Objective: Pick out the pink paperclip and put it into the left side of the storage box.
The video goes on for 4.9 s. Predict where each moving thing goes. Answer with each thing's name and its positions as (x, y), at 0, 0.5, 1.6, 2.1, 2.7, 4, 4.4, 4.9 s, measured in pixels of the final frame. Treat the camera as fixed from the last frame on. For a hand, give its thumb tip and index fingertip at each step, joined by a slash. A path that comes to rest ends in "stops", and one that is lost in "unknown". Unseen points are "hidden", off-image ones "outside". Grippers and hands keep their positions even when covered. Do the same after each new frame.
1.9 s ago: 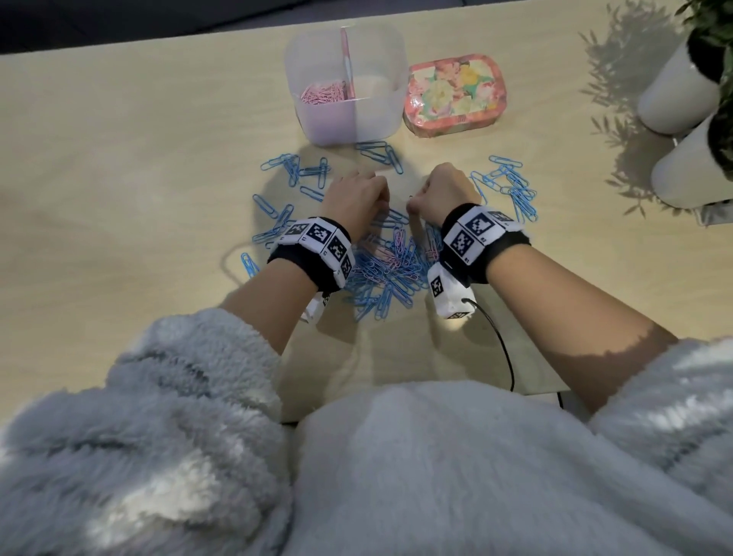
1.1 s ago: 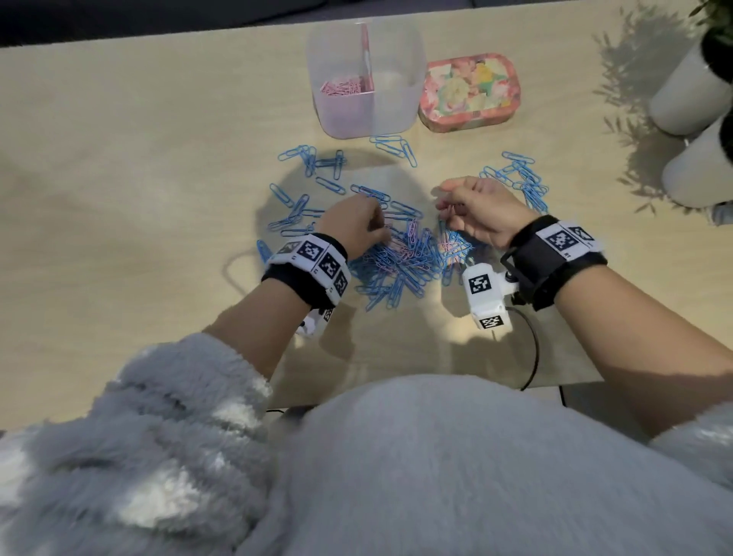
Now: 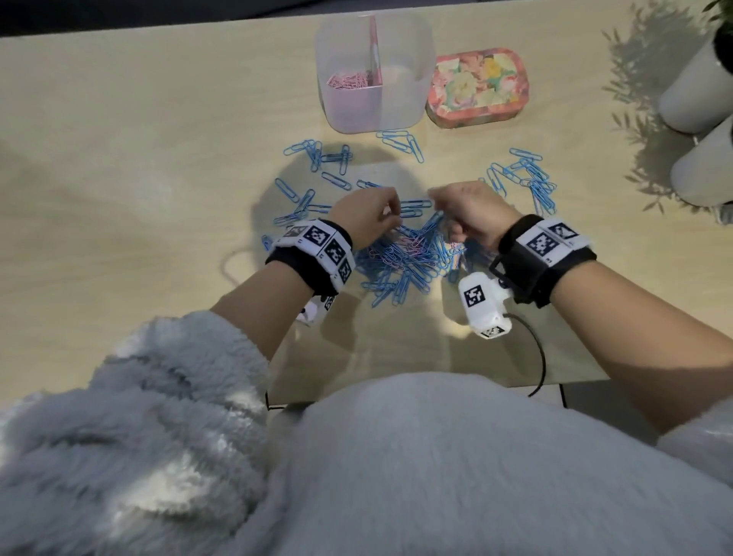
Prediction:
left hand: (397, 214)/(391, 211) (381, 192)/(373, 197) (386, 223)/(381, 219) (389, 230)/(377, 225) (349, 89)/(345, 100) (443, 217)/(430, 212) (431, 178)/(442, 185) (438, 211)/(428, 211)
right hand: (429, 196)/(437, 208) (435, 219)/(425, 223) (416, 244)/(423, 244) (392, 55)/(384, 46) (427, 71)/(418, 73) (451, 219)/(452, 219) (483, 221)/(476, 222) (503, 215)/(493, 217)

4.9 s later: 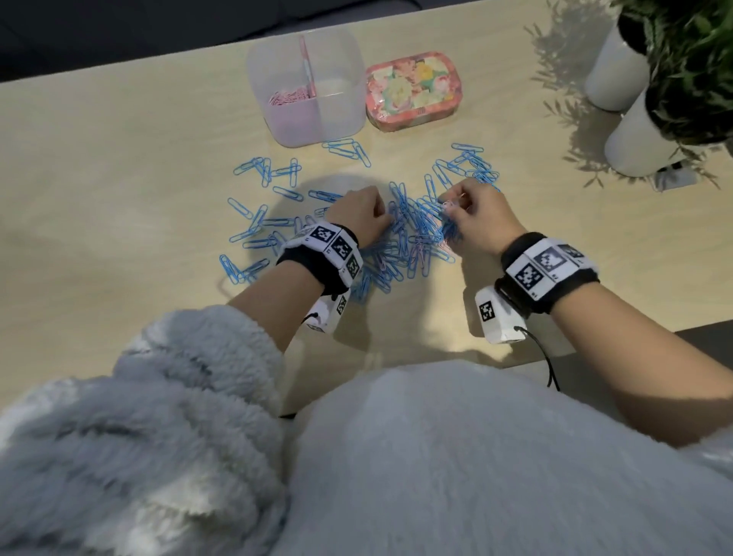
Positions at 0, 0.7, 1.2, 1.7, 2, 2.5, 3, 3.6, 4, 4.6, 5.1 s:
left hand: (389, 210)/(380, 212) (354, 199)/(354, 200) (384, 243)/(376, 238) (357, 207)/(358, 205) (373, 243)/(370, 239) (349, 210)/(344, 217) (341, 201)/(341, 197) (348, 201)/(344, 194) (338, 184)/(335, 191) (287, 75)/(292, 71) (258, 202)/(267, 197)
right hand: (451, 207)/(442, 210) (434, 196)/(431, 191) (406, 213)/(410, 221) (421, 215)/(420, 216) (383, 212)/(387, 218) (385, 195)/(396, 208) (364, 214)/(373, 215) (385, 216)/(377, 218) (382, 227)/(382, 231) (389, 131)/(373, 127) (286, 52)/(277, 64)

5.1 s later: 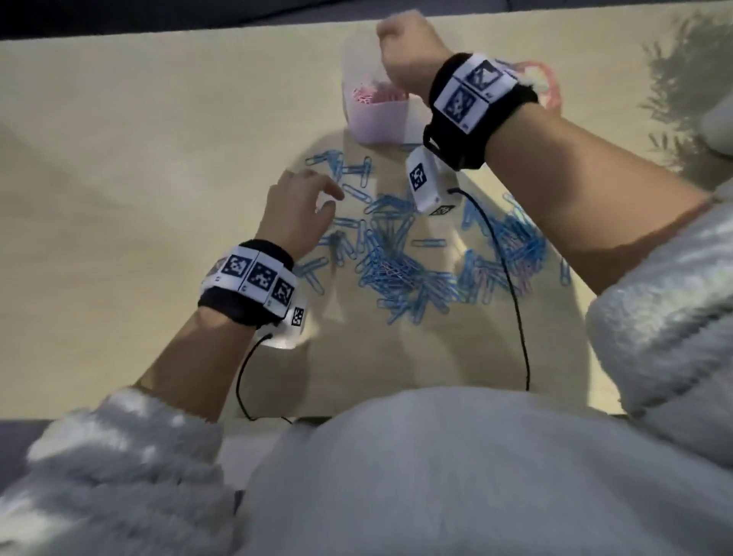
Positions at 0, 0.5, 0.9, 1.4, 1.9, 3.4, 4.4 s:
small bunch of pink paperclips: hidden hidden hidden hidden (438, 259) (483, 261) (490, 272)
left hand: (330, 201)/(338, 196) (382, 279)/(373, 268) (379, 269)/(370, 261) (376, 276)/(375, 276) (388, 238)/(370, 255) (412, 259)/(403, 260) (426, 245)/(427, 260)
right hand: (390, 49)/(379, 61) (406, 284)/(407, 269) (466, 240)/(451, 236) (452, 254)/(451, 256) (426, 250)/(428, 248) (461, 266)/(466, 274) (483, 265)/(485, 266)

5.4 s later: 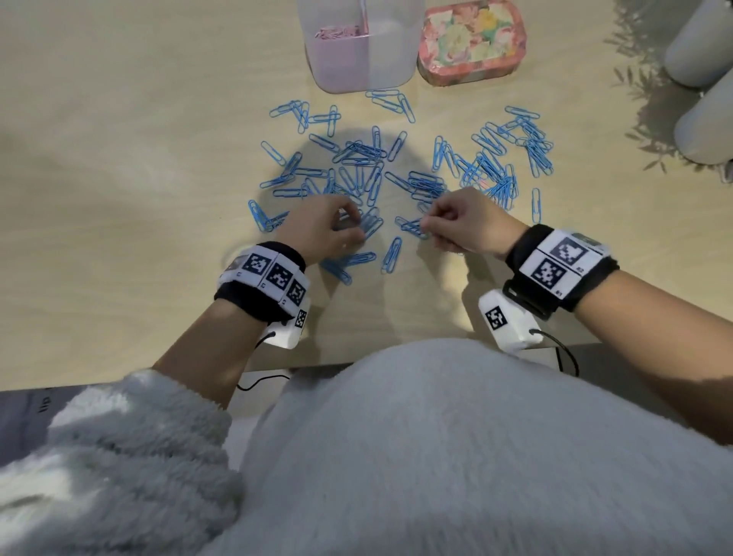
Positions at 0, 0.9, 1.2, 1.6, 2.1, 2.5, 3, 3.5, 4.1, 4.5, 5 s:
small bunch of pink paperclips: (442, 214) (449, 221) (458, 199) hidden hidden hidden hidden hidden hidden hidden hidden
small bunch of pink paperclips: (345, 216) (331, 46) outside hidden hidden hidden hidden hidden hidden hidden hidden
small bunch of pink paperclips: hidden hidden hidden hidden hidden hidden (472, 226) (534, 226) (524, 215) (516, 208) (503, 214)
left hand: (364, 227)/(357, 221) (322, 49)/(333, 66) outside (308, 26)/(332, 15) (339, 179)/(350, 185) (446, 215)/(452, 211) (429, 227)/(443, 220) (448, 219)/(446, 218) (440, 191)/(442, 189) (441, 177)/(444, 165) (446, 188)/(448, 185)
right hand: (422, 223)/(427, 233) (435, 233)/(441, 232) (436, 214)/(452, 211) (373, 33)/(371, 27) outside (512, 223)/(499, 220) (480, 229)/(479, 228) (533, 232)/(530, 229) (535, 220)/(534, 226) (524, 212)/(519, 212) (515, 216)/(509, 222)

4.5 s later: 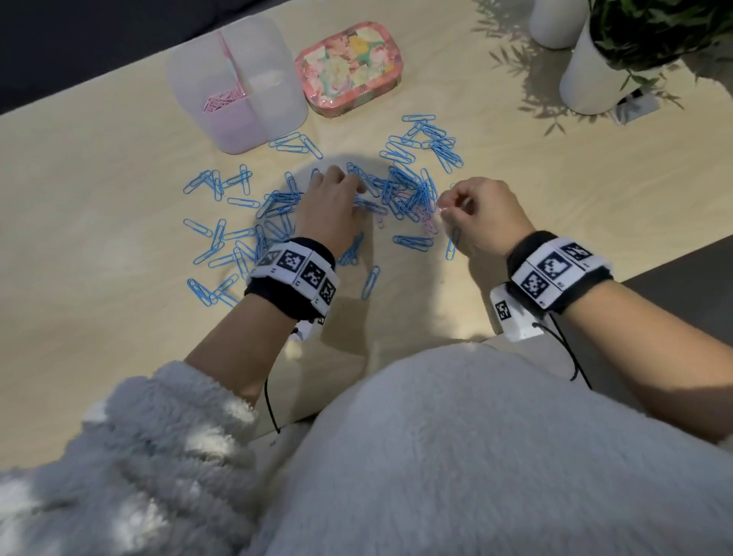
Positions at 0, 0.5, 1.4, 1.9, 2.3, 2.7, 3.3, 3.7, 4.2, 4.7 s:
small bunch of pink paperclips: (439, 209) (431, 217) (449, 202) (459, 193) (471, 189) (476, 180) (485, 165) (493, 161) (448, 186) (447, 191)
left hand: (361, 202)/(361, 189) (370, 210)/(372, 205) (431, 175)/(413, 170) (370, 176)/(369, 175) (431, 229)/(425, 223) (406, 237)/(398, 229) (356, 193)/(362, 195) (346, 182)/(326, 194) (349, 189)/(348, 192) (342, 217)/(334, 213)
right hand: (447, 211)/(443, 212) (442, 215)/(439, 222) (477, 182)/(486, 190) (436, 207)/(439, 215) (455, 198)/(452, 207) (391, 193)/(409, 198) (443, 184)/(444, 189) (467, 177)/(467, 180) (435, 197)/(443, 208) (437, 197)/(443, 204)

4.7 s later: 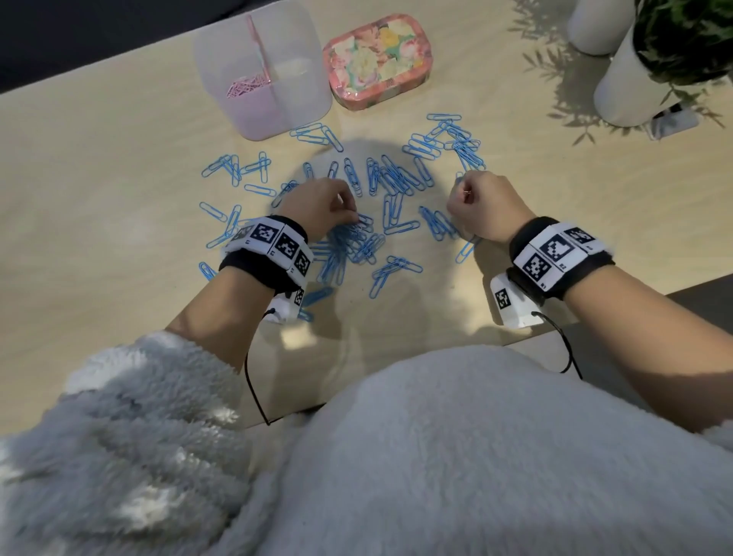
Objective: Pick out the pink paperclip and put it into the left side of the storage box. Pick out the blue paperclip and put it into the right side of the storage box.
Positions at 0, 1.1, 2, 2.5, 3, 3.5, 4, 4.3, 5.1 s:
small bunch of pink paperclips: (467, 195) hidden (464, 178) hidden hidden hidden hidden hidden hidden
bunch of blue paperclips: hidden hidden hidden hidden hidden hidden (274, 201) (265, 205) (286, 212)
bunch of blue paperclips: (317, 135) (317, 135) (317, 135) (317, 135) (317, 135) (314, 162) (310, 188) (297, 192) (315, 210)
left hand: (358, 213)/(350, 208) (349, 191)/(342, 203) (370, 183)/(359, 187) (233, 58)/(258, 78) (205, 45)/(229, 46) (219, 188)/(209, 160) (267, 209)/(267, 180) (272, 228)/(266, 190) (275, 215)/(277, 207)
right hand: (457, 200)/(462, 208) (396, 186)/(415, 196) (443, 193)/(444, 189) (457, 119)/(449, 135) (269, 21)/(239, 32) (299, 123)/(293, 134) (316, 177)/(310, 176) (280, 210)/(283, 167) (321, 197)/(317, 195)

